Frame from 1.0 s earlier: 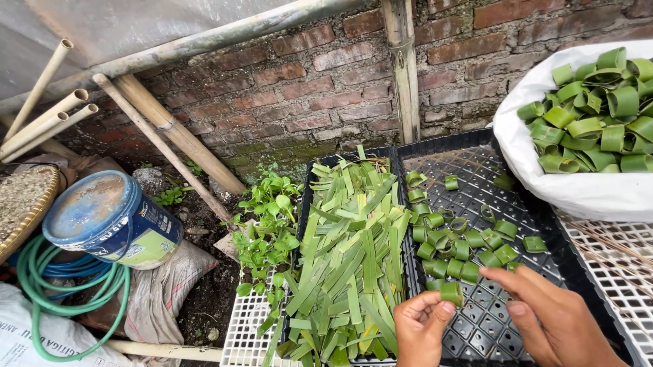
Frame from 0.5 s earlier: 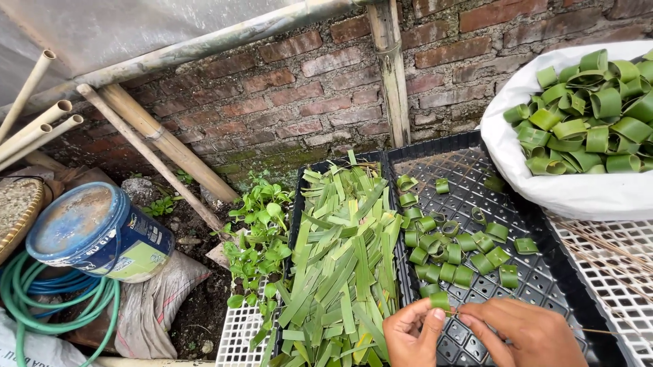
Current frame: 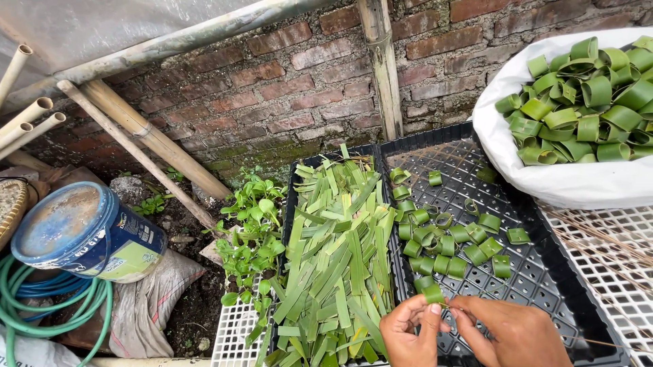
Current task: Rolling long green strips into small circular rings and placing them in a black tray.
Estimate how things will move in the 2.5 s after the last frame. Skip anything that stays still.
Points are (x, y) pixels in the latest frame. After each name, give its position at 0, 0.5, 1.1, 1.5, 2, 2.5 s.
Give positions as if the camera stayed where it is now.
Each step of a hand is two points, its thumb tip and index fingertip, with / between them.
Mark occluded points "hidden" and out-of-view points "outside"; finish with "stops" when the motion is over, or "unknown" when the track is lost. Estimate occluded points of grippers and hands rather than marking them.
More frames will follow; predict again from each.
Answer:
green leaf ring: (433, 294) (432, 300) (431, 300) (434, 297) (438, 300) (442, 310)
thin brown stick: (590, 342) (567, 344) (561, 348) (549, 305) (555, 306) (551, 298)
left hand: (438, 303)/(440, 294) (436, 312)/(437, 298) (435, 309)/(439, 302) (435, 308)/(444, 308) (442, 312)/(445, 297) (439, 316)/(442, 316)
right hand: (459, 316)/(451, 305) (453, 320)/(452, 319) (451, 318)/(450, 314) (450, 313)/(446, 306) (448, 314)/(444, 309) (449, 319)/(448, 318)

